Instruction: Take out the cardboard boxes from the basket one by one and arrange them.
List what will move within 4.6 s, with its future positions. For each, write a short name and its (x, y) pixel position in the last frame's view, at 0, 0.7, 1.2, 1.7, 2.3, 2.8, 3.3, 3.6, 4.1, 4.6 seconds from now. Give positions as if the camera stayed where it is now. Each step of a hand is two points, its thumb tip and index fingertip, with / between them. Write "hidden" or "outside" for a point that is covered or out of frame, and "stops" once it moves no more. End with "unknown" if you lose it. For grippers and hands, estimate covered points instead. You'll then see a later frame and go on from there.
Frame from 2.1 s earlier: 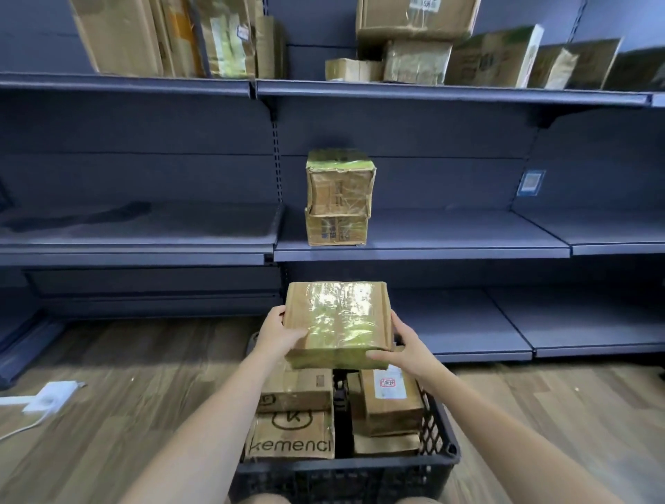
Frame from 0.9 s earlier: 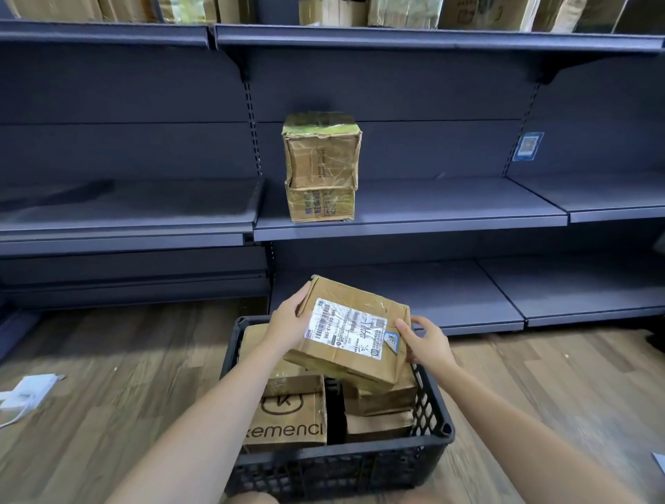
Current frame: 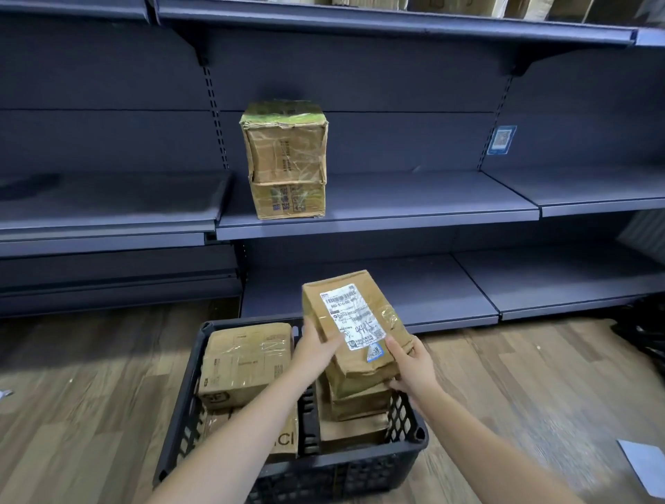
cardboard box with yellow tape and white label: (355, 330) (361, 336) (359, 341) (356, 363) stops
SF cardboard box with clear tape: (245, 362) (245, 362) (245, 362) (245, 362) (248, 359) (251, 343) (284, 304) (296, 314) (309, 319) (345, 311)
left hand: (345, 333)/(312, 311) (340, 348)/(333, 326) (341, 357)/(333, 332) (251, 367)/(244, 357) (230, 379)/(209, 375) (215, 341)/(193, 345) (231, 300)/(210, 278) (243, 290)/(229, 292) (245, 293)/(241, 322) (307, 307)/(285, 306)
right hand: (385, 336)/(387, 339) (381, 355)/(383, 355) (380, 361)/(405, 349) (306, 355)/(310, 334) (277, 374)/(285, 365) (277, 332)/(290, 316) (323, 304)/(331, 299) (337, 297)/(339, 291) (350, 296)/(347, 281) (382, 319)/(414, 291)

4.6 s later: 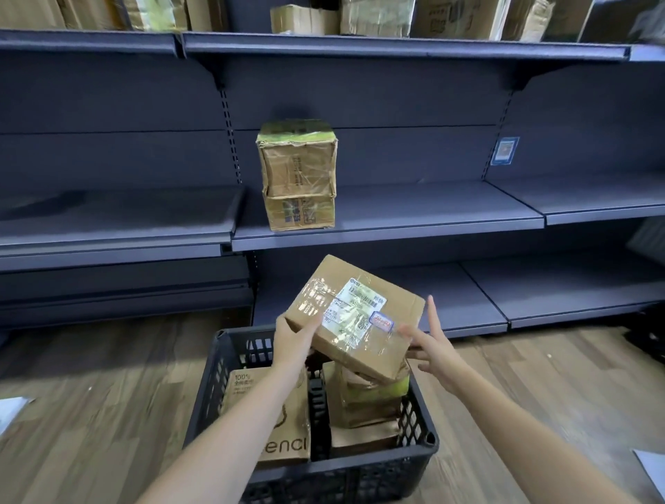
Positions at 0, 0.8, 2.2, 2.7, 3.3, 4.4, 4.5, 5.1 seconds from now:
SF cardboard box with clear tape: (355, 317) (378, 321) stops
kemenci cardboard box: (275, 418) (275, 418) (263, 412) (270, 405) (267, 405) (220, 363) (216, 366) (253, 374)
left hand: (320, 313)/(299, 313) (368, 323)/(352, 300) (243, 422)/(241, 426) (249, 411)/(252, 417) (238, 365)/(237, 375) (204, 305)/(206, 292) (210, 302)/(212, 295) (208, 373)/(198, 375)
right hand: (392, 324)/(422, 297) (393, 340)/(416, 345) (294, 428)/(289, 437) (307, 414)/(310, 412) (308, 374)/(312, 385) (278, 291)/(306, 289) (263, 309)/(283, 289) (308, 358)/(311, 352)

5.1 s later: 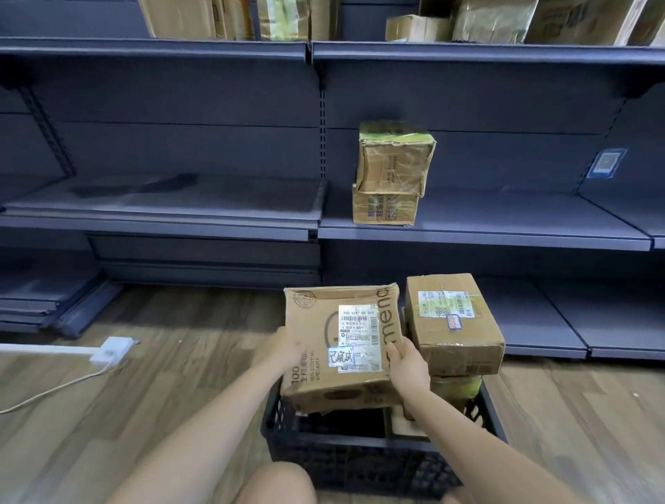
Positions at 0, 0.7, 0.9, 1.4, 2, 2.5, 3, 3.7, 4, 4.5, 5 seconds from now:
SF cardboard box with clear tape: (453, 323) (453, 323) (453, 323) (453, 323) (453, 323) (445, 323) (446, 321) (382, 309) (345, 320) (339, 359) (335, 360)
kemenci cardboard box: (342, 346) (337, 365) (338, 364) (336, 371) (341, 394) stops
left hand: (300, 339)/(290, 340) (325, 380)/(309, 353) (321, 385)/(310, 354) (314, 396)/(310, 368) (351, 324)/(352, 316) (427, 311)/(420, 312) (439, 326)/(427, 316) (342, 289)/(339, 292) (302, 307)/(299, 308) (313, 348)/(294, 339) (317, 382)/(308, 351)
right hand: (392, 341)/(392, 336) (359, 388)/(372, 366) (362, 393)/(369, 371) (360, 400)/(373, 372) (367, 313)/(364, 297) (480, 316)/(487, 310) (481, 316)/(483, 305) (432, 281)/(430, 288) (383, 299)/(387, 318) (359, 353)/(369, 347) (358, 347)/(376, 329)

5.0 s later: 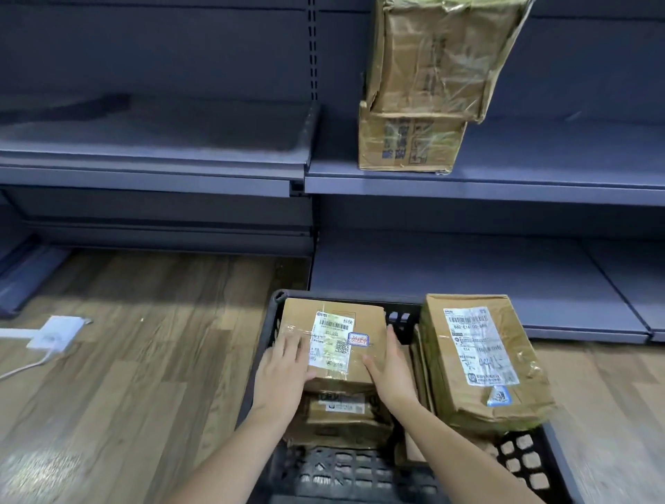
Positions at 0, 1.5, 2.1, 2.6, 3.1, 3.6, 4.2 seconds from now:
SF cardboard box with clear tape: (332, 345) (318, 332) stops
large worn cardboard box with green tape: (445, 57) (450, 53) (537, 45) (470, 154) (479, 145) (444, 244) (454, 195)
left hand: (307, 401)/(294, 356) (408, 53)/outside (430, 56)/outside (420, 117)/(387, 36) (392, 150)/(372, 174) (403, 165)/(383, 167) (473, 189)/(333, 52)
right hand: (364, 352)/(389, 323) (529, 46)/(526, 2) outside outside (654, 238)/(613, 195) (637, 261)/outside (634, 260)/outside

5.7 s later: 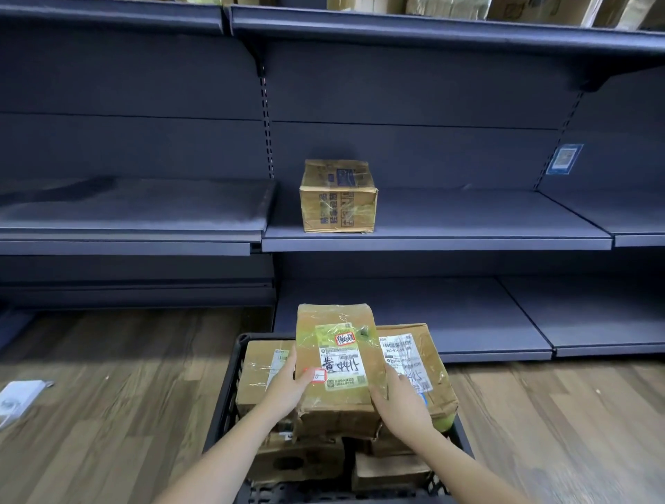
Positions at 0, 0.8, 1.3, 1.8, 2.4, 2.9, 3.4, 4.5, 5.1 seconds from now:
cardboard box with blue print: (339, 196) (339, 196) (339, 196) (337, 193) (344, 195) (345, 198) (349, 226) (277, 333) (280, 286)
left hand: (315, 367)/(294, 340) (315, 351)/(313, 327) (304, 232)/(290, 217) (311, 221)/(294, 201) (320, 221)/(319, 205) (307, 214)/(305, 188) (303, 230)/(300, 195) (310, 271)/(314, 277) (221, 280)/(232, 274)
right hand: (371, 381)/(384, 361) (359, 359)/(362, 340) (373, 231)/(387, 215) (358, 222)/(371, 200) (366, 214)/(383, 197) (378, 206)/(380, 195) (411, 239)/(399, 242) (319, 327)/(321, 274) (328, 293)/(313, 304)

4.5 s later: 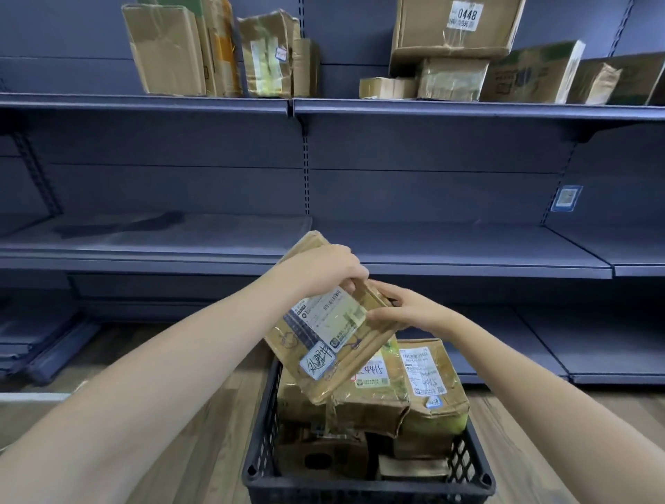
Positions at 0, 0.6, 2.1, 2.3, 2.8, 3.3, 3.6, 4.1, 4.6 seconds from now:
large worn cardboard box with green tape: (372, 390) (372, 390) (380, 351) (384, 346) (403, 347) (389, 355) (388, 354) (380, 350) (380, 350)
cardboard box with blue print: (327, 320) (329, 288) (284, 351) (290, 357) (313, 374) (314, 371) stops
left hand: (349, 279)/(352, 284) (288, 283)/(294, 281) (243, 353)/(251, 355) (251, 359)/(259, 360) (277, 370)/(281, 369) (292, 380)/(276, 369) (287, 380)/(271, 363) (316, 358)/(311, 334) (329, 371)/(329, 350)
right hand: (357, 315)/(357, 282) (362, 295)/(350, 305) (408, 366)/(407, 359) (417, 361)/(418, 354) (441, 357)/(438, 353) (423, 356)/(423, 358) (431, 349)/(425, 358) (395, 337)/(402, 312) (373, 348)/(372, 329)

